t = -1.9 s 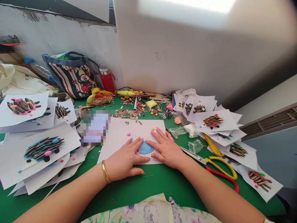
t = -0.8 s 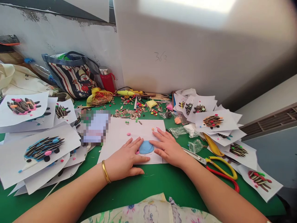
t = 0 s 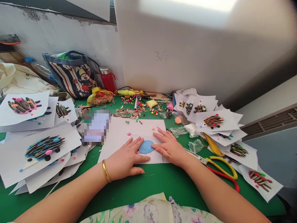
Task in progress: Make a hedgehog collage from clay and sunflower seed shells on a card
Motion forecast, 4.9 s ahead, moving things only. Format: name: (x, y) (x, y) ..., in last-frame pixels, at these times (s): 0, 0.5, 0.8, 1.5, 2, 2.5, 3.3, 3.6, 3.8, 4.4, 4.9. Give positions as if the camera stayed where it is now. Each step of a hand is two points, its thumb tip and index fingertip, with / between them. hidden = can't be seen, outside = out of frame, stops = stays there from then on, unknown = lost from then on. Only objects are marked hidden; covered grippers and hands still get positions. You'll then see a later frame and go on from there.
right hand: (156, 149)/(151, 147) (157, 149)/(151, 149) (155, 154)/(149, 149) (151, 158)/(145, 146) (152, 156)/(149, 147) (150, 160)/(146, 148) (146, 159)/(142, 150) (145, 158)/(142, 148) (145, 158)/(141, 148) (145, 157)/(142, 146) (145, 156)/(141, 145)

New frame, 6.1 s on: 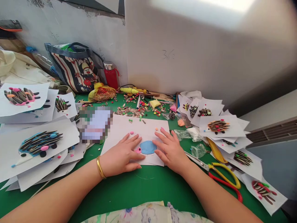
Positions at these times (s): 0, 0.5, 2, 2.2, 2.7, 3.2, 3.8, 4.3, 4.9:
right hand: (156, 150)/(152, 143) (150, 159)/(145, 148) (151, 163)/(146, 148) (151, 163)/(146, 149) (160, 160)/(154, 149) (160, 155)/(156, 145) (155, 156)/(154, 143) (161, 154)/(154, 147) (162, 155)/(155, 150)

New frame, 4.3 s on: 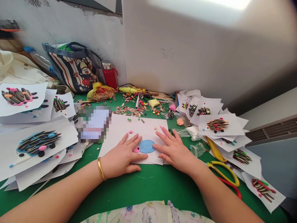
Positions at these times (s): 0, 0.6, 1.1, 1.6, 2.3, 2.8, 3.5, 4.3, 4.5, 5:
right hand: (159, 153)/(153, 147) (160, 154)/(154, 150) (157, 160)/(150, 154) (152, 166)/(145, 154) (146, 167)/(140, 151) (149, 156)/(147, 141) (154, 151)/(150, 142) (161, 150)/(152, 144) (160, 151)/(151, 142) (159, 150)/(151, 142)

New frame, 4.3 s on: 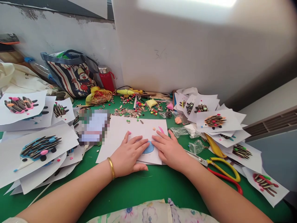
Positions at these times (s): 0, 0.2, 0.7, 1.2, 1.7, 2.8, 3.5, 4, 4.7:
left hand: (149, 170)/(150, 145) (149, 171)/(150, 145) (148, 172)/(151, 149) (148, 176)/(152, 149) (146, 180)/(151, 151) (142, 165)/(145, 143) stops

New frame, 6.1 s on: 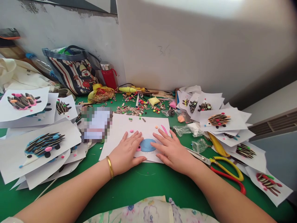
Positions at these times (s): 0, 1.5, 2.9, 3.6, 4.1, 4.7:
right hand: (158, 154)/(151, 146) (155, 151)/(151, 139) (160, 139)/(156, 139) (157, 139)/(151, 136) (161, 138)/(156, 137) (159, 136)/(156, 136)

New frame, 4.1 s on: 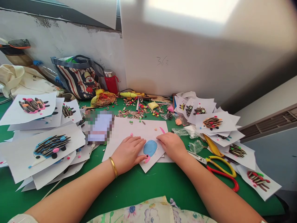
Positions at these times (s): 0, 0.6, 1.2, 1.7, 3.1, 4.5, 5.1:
right hand: (161, 140)/(156, 139) (159, 138)/(157, 138) (161, 142)/(157, 139) (161, 142)/(157, 140) (162, 146)/(157, 144) (165, 148)/(157, 144) (166, 149)/(158, 144)

